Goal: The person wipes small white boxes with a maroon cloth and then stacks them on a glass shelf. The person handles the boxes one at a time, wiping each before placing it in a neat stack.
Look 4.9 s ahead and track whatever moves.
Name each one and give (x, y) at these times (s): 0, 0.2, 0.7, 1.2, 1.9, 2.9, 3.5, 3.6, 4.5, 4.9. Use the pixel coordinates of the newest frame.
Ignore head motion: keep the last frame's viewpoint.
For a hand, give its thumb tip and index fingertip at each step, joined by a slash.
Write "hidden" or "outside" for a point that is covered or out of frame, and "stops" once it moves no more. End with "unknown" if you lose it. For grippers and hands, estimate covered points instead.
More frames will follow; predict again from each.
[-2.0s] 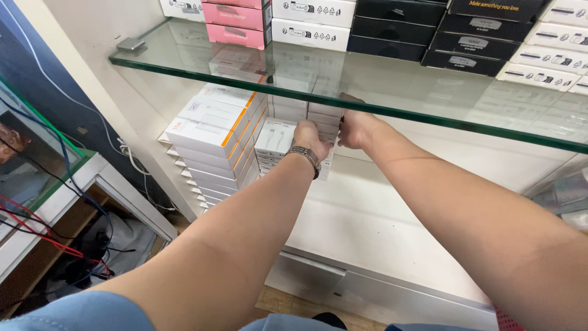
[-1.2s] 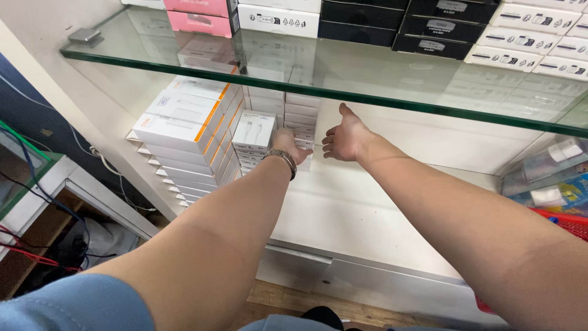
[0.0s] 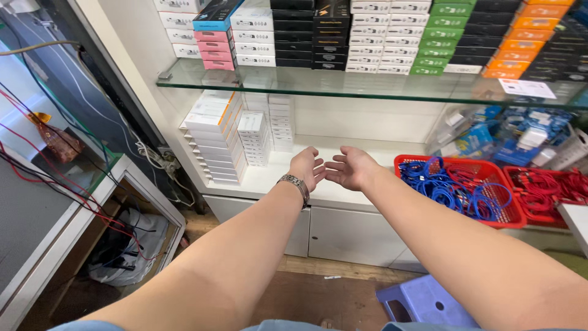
small white cable box: hidden hidden outside outside outside outside outside outside (355, 261) (305, 206)
small white cable box: hidden hidden outside outside outside outside outside outside (340, 244) (303, 203)
left hand: (315, 151)/(316, 154) (334, 164)/(334, 168) (429, 223)/(424, 224) outside/(586, 298) outside outside outside outside (340, 232)/(335, 230) (290, 191)/(290, 196)
right hand: (344, 150)/(334, 158) (362, 163)/(349, 169) (459, 232)/(436, 229) outside outside outside outside outside (356, 242)/(351, 238) (318, 199)/(312, 201)

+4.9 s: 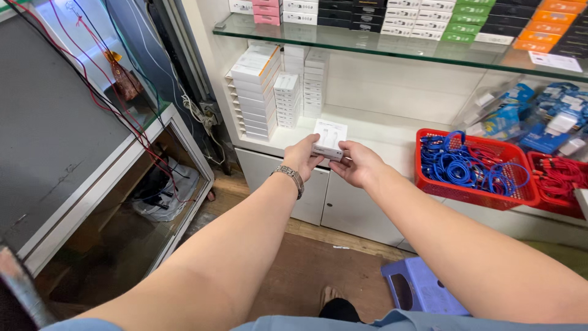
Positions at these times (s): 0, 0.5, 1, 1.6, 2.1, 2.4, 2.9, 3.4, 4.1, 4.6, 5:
short stack of white cable boxes: (288, 99) (288, 99) (288, 99) (288, 99) (288, 99) (288, 99) (288, 99) (288, 99) (288, 99) (293, 96) (306, 102)
small white cable box: (330, 135) (327, 74) (312, 45) (302, 36) (303, 32) (303, 32) (303, 32) hidden hidden hidden hidden
small white cable box: (327, 152) (326, 98) (318, 64) (317, 73) (293, 94) (291, 90) (292, 83) (290, 77) (290, 77) (291, 77) (305, 83)
left hand: (317, 136)/(316, 143) (314, 89)/(315, 94) (310, 58)/(312, 65) (314, 66)/(317, 66) (292, 108)/(298, 107) (293, 102)/(298, 104) (285, 112)/(288, 118) (285, 125)/(286, 127) (290, 123)/(293, 122) (281, 106)/(289, 112) (296, 114)/(301, 125)
right hand: (341, 143)/(335, 147) (335, 89)/(333, 95) (328, 54)/(329, 58) (324, 48)/(328, 61) (331, 87)/(329, 96) (303, 84)/(301, 92) (300, 82)/(302, 87) (305, 112)/(302, 116) (307, 112)/(305, 116) (302, 103)/(299, 116) (316, 115)/(310, 121)

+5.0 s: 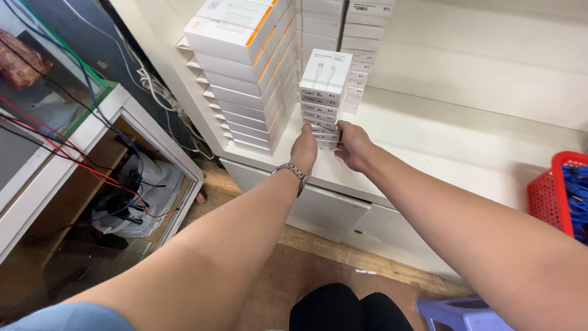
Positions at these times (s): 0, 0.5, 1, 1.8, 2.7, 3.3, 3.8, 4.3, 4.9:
short stack of white cable boxes: (323, 99) (389, 87) (377, 61) (388, 48) (369, 85) stops
small white cable box: (326, 71) (388, 58) (379, 36) (387, 35) (396, 29) hidden hidden hidden hidden
left hand: (307, 124)/(312, 136) (354, 110)/(359, 122) (357, 87)/(366, 89) (370, 68)/(377, 77) (391, 98)/(387, 106) (514, 156)/(512, 158) outside unknown
right hand: (340, 123)/(328, 130) (390, 111)/(374, 115) (380, 90)/(365, 90) (382, 81)/(372, 81) (425, 105)/(413, 109) (554, 164)/(523, 159) outside unknown

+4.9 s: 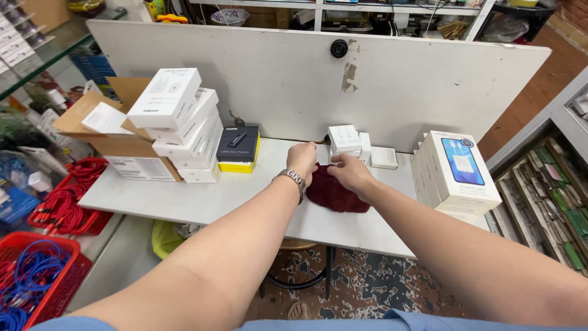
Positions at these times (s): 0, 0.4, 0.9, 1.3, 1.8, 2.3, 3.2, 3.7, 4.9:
maroon cloth: (333, 193) (333, 193) (329, 187) (320, 152) (292, 166) (291, 170) (325, 151) (371, 181) (371, 181)
small white cable box: (345, 139) (345, 139) (336, 140) (274, 150) (260, 180) (234, 162) (280, 165) (289, 175) (293, 183)
left hand: (314, 145)/(317, 150) (337, 135)/(334, 143) (330, 142)/(329, 145) (275, 157)/(266, 149) (262, 192)/(252, 183) (236, 168)/(217, 165) (276, 165)/(270, 162) (294, 173)/(270, 175) (369, 159)/(359, 153)
right hand: (329, 169)/(332, 161) (373, 154)/(379, 156) (330, 195)/(344, 175) (314, 151)/(319, 150) (273, 152)/(270, 154) (271, 142)/(262, 155) (302, 146)/(315, 138) (345, 172)/(355, 175) (383, 157)/(385, 156)

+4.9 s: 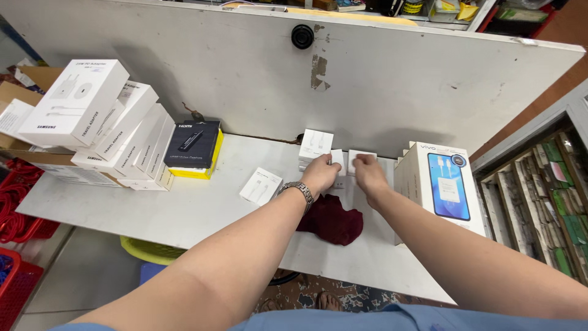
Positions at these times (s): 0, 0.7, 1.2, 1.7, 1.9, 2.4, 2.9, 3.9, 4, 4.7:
maroon cloth: (334, 221) (334, 221) (334, 221) (307, 184) (263, 175) (260, 183) (255, 184) (277, 169) (269, 166) (276, 204)
small white cable box: (316, 144) (316, 144) (316, 146) (260, 151) (250, 182) (213, 180) (223, 182) (228, 154) (228, 155) (204, 151)
left hand: (339, 165)/(331, 154) (332, 168)/(336, 161) (309, 156)/(302, 163) (253, 153)/(256, 150) (244, 165)/(252, 166) (227, 187)/(219, 174) (234, 200)/(230, 181) (228, 161)/(228, 156) (230, 161)/(228, 157) (192, 157)/(203, 158)
right hand: (357, 161)/(361, 157) (365, 161)/(371, 164) (311, 205)/(315, 185) (308, 156)/(301, 135) (258, 162)/(264, 133) (252, 146)/(258, 140) (235, 145)/(245, 133) (267, 125)/(255, 140) (263, 129)/(251, 142) (254, 193)/(256, 191)

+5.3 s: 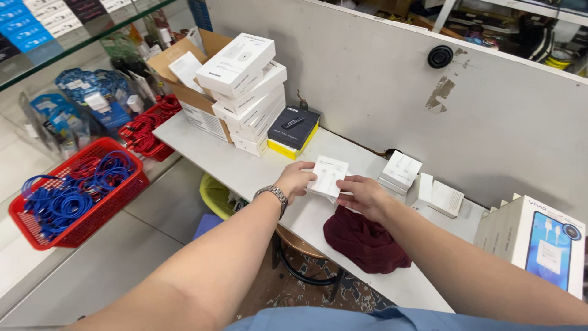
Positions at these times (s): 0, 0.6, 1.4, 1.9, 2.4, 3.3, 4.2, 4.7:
maroon cloth: (365, 241) (365, 241) (365, 241) (365, 241) (365, 241) (367, 246) (317, 200) (322, 205)
small white cable box: (328, 177) (346, 188) (339, 186) (339, 186) (339, 186) (339, 186) hidden hidden
small white cable box: (401, 169) (401, 169) (405, 162) (380, 154) (365, 160) (333, 172) (281, 197) (288, 186)
small white cable box: (393, 184) (393, 184) (398, 179) (384, 175) (371, 179) (389, 181) (389, 181) hidden
left hand: (315, 178)/(314, 167) (339, 167)/(335, 157) (395, 162)/(388, 163) (361, 162)/(348, 150) (350, 159)/(339, 156) (336, 169)/(329, 161) (299, 202)/(291, 192) (300, 191)/(301, 180)
right hand: (339, 183)/(340, 183) (370, 177)/(373, 190) (402, 174)/(399, 184) (396, 164)/(399, 161) (393, 157)/(381, 159) (359, 233)/(355, 213) (318, 182)/(290, 174) (303, 172)/(299, 156)

